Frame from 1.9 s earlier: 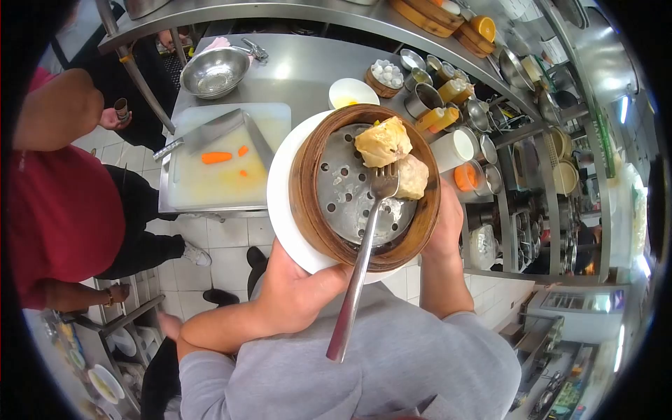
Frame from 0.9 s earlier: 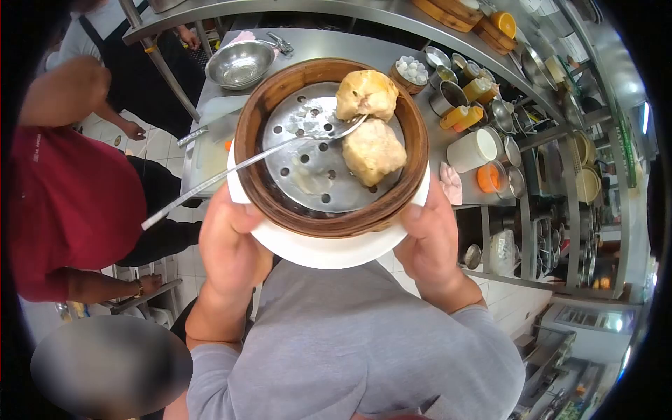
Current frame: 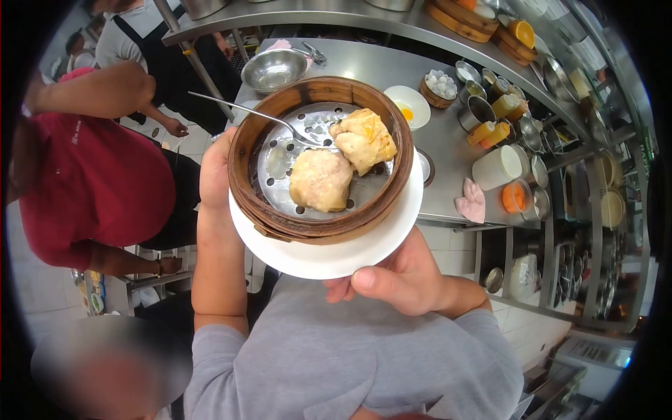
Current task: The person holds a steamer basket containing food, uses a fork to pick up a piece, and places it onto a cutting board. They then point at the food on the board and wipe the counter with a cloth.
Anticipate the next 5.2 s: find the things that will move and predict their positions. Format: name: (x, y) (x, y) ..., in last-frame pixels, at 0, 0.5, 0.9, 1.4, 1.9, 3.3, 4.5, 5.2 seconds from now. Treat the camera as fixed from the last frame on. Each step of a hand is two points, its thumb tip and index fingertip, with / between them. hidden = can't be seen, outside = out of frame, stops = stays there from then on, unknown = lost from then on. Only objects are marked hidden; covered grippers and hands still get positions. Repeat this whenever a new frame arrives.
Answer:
white plate: (326, 259) (330, 261) (328, 262) (321, 254) (320, 248) (323, 227) (326, 234) (320, 231)
metal fork: (271, 119) (277, 117) (279, 118) (282, 120) (280, 122) (273, 164) (289, 193) (284, 193)
yellowish dumpling: (363, 140) (368, 154) (372, 160) (374, 161) (371, 152) (347, 117) (328, 130) (322, 130)
pale dumpling: (321, 180) (322, 188) (326, 191) (333, 190) (337, 183) (353, 156) (348, 160) (341, 158)
left hand: (232, 128)/(254, 130) (248, 125)/(263, 128) (253, 128)/(264, 131) (261, 134)/(256, 147) (256, 144)/(252, 159) (259, 198)/(279, 162) (288, 227)/(284, 172) (287, 222)/(287, 176)
right hand: (357, 272)/(327, 239) (352, 278)/(326, 252) (348, 278)/(328, 255) (348, 268)/(331, 251) (357, 256)/(335, 234) (393, 170)/(369, 173) (388, 156)/(371, 163) (383, 152)/(364, 162)

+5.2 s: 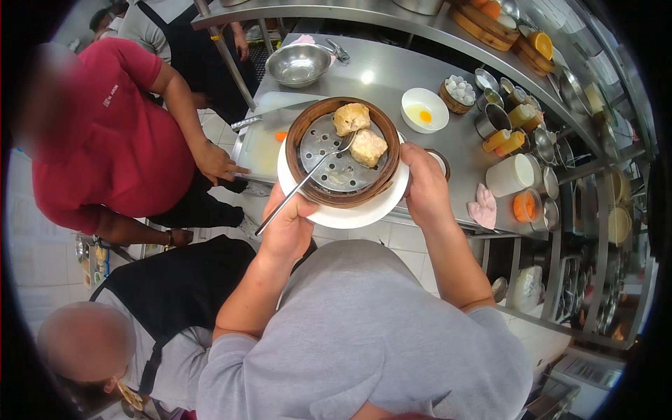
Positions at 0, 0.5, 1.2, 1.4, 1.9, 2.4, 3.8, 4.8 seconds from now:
bamboo steamer basket: (342, 151) (346, 148) (319, 140) (319, 143) (316, 151) (303, 154) (321, 159) (330, 170)
white plate: (342, 216) (346, 208) (283, 175) (283, 178) (320, 201) (297, 201) (322, 215) (333, 230)
metal fork: (310, 176) (325, 175) (326, 150) (327, 144) (317, 164) (291, 175) (351, 164) (341, 190)
yellowish dumpling: (352, 119) (351, 119) (314, 114) (298, 123) (290, 139) (279, 144) (303, 144) (297, 159)
pale dumpling: (368, 147) (370, 142) (337, 127) (337, 131) (334, 140) (320, 151) (343, 159) (354, 170)
perforated metal steamer liner: (340, 153) (344, 150) (317, 141) (317, 146) (314, 156) (300, 159) (319, 163) (328, 174)
left hand: (311, 205)/(313, 161) (310, 196)/(318, 165) (308, 188)/(296, 156) (309, 191)/(300, 157) (302, 199)/(300, 169) (280, 190)/(286, 164) (290, 201)/(296, 163) (294, 212)/(300, 174)
right hand: (407, 145)/(389, 153) (398, 135)/(383, 141) (320, 193)/(326, 182) (340, 177)/(338, 161) (357, 207)/(330, 188) (305, 216)/(288, 198) (376, 195)/(373, 179) (345, 237)/(349, 204)

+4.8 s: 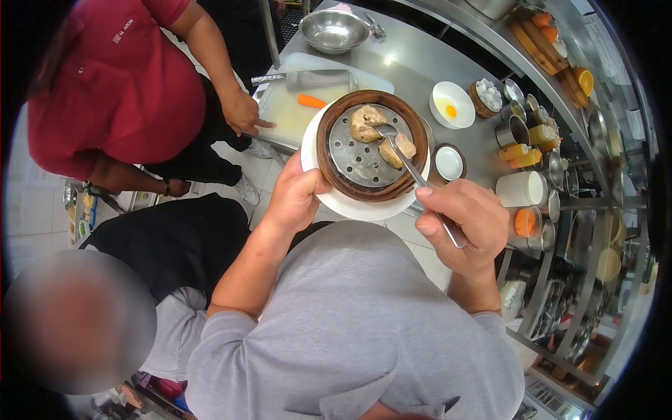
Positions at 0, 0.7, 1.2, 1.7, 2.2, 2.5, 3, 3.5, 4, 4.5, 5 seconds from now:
bamboo steamer basket: (372, 145) (379, 134) (397, 125) (403, 120) (393, 110) (426, 120) (371, 114) (337, 94) (297, 96) (272, 97) (269, 98)
white plate: (363, 209) (369, 200) (381, 190) (385, 185) (383, 160) (424, 164) (376, 150) (338, 126) (302, 127) (282, 129) (275, 128)
metal fork: (413, 171) (416, 162) (422, 155) (424, 151) (396, 134) (403, 140) (344, 132) (328, 117) (314, 119) (306, 113) (258, 130)
yellowish dumpling: (368, 124) (373, 119) (378, 117) (379, 114) (349, 98) (332, 104) (308, 103) (302, 89) (288, 93) (285, 92) (272, 118)
pale dumpling: (398, 150) (403, 143) (414, 135) (418, 129) (440, 102) (509, 124) (417, 110) (367, 85) (311, 83) (274, 82) (286, 79)
perforated metal steamer liner: (369, 148) (376, 137) (395, 128) (401, 123) (392, 113) (423, 122) (368, 115) (334, 96) (295, 99) (270, 100) (268, 97)
left hand: (324, 182)/(337, 142) (331, 178)/(343, 137) (331, 174)/(343, 136) (331, 173)/(342, 135) (324, 160)/(329, 134) (324, 154)/(326, 132) (304, 147)/(307, 130) (291, 126)/(292, 116) (283, 133)/(287, 125) (283, 131)/(286, 120) (276, 113)/(282, 105)
right hand: (405, 224)/(420, 189) (405, 217)/(420, 182) (410, 207)/(425, 177) (412, 203)/(424, 176) (393, 171)/(392, 152) (373, 184)/(381, 138) (399, 198)/(403, 176) (435, 207)/(435, 206) (439, 200)/(436, 210) stops

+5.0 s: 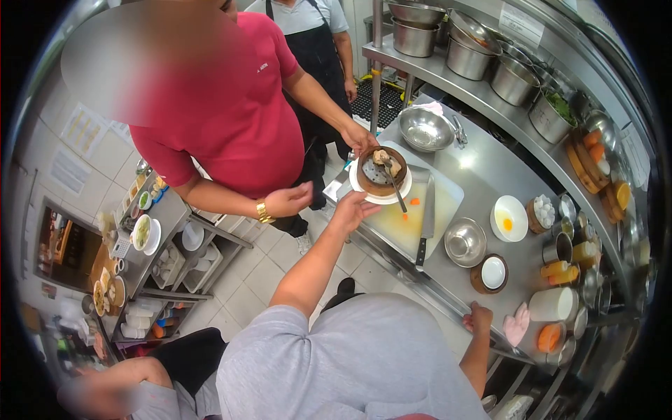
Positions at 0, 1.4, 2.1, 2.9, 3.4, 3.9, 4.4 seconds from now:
left hand: (364, 193)/(370, 188) (347, 286)/(346, 287) (347, 288)/(346, 291) (343, 288)/(341, 291) (343, 287)/(342, 291) (339, 286)/(338, 292) (332, 286)/(331, 287)
right hand: (475, 302)/(472, 310) (475, 301)/(471, 311) (474, 301)/(472, 310) (475, 301)/(472, 310) (474, 300)/(471, 309) (474, 300)/(469, 311) (401, 234)/(405, 228)

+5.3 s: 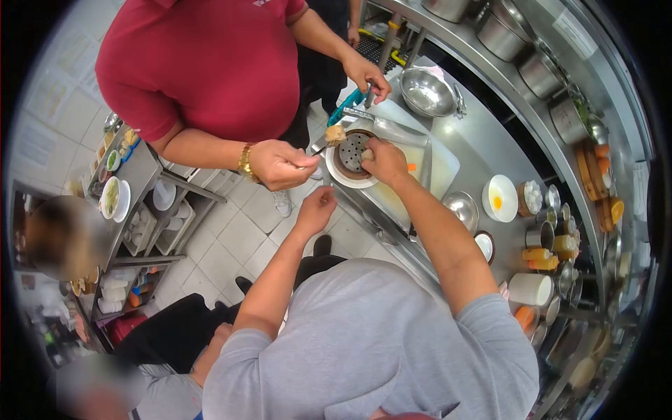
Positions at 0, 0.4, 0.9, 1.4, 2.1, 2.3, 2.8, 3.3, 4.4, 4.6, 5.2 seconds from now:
left hand: (334, 201)/(334, 193) (351, 176)/(346, 162) (350, 176)/(343, 162) (364, 172)/(358, 159) (398, 171)/(393, 169) (400, 174)/(393, 174) (413, 197)/(410, 189) (402, 215)/(401, 209) stops
right hand: (366, 165)/(369, 148) (374, 157)/(379, 142) (361, 162)/(366, 150) (383, 186)/(388, 177) (436, 253)/(438, 251) (425, 253)/(426, 250) (435, 255)/(434, 254) (440, 251)/(438, 254) stops

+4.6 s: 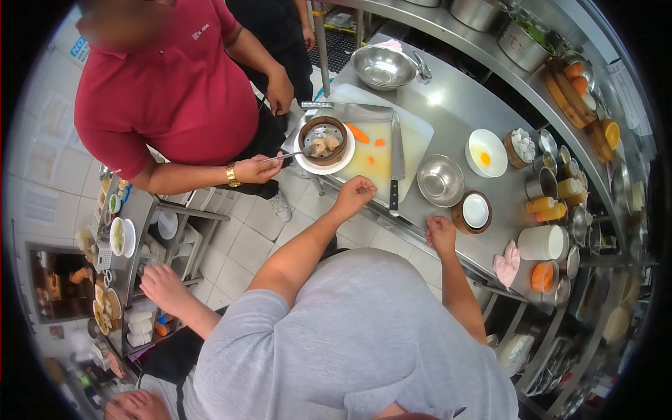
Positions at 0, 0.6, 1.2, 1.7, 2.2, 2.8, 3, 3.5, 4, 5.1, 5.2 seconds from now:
left hand: (374, 193)/(373, 188) (373, 194)/(373, 188) (373, 193)/(373, 188) (373, 193)/(373, 189) (374, 192)/(371, 190) (375, 189)/(370, 191) (375, 190)/(371, 191) (375, 190)/(372, 191) (375, 189)/(372, 191) (286, 106)/(284, 103) (285, 111)/(285, 107)

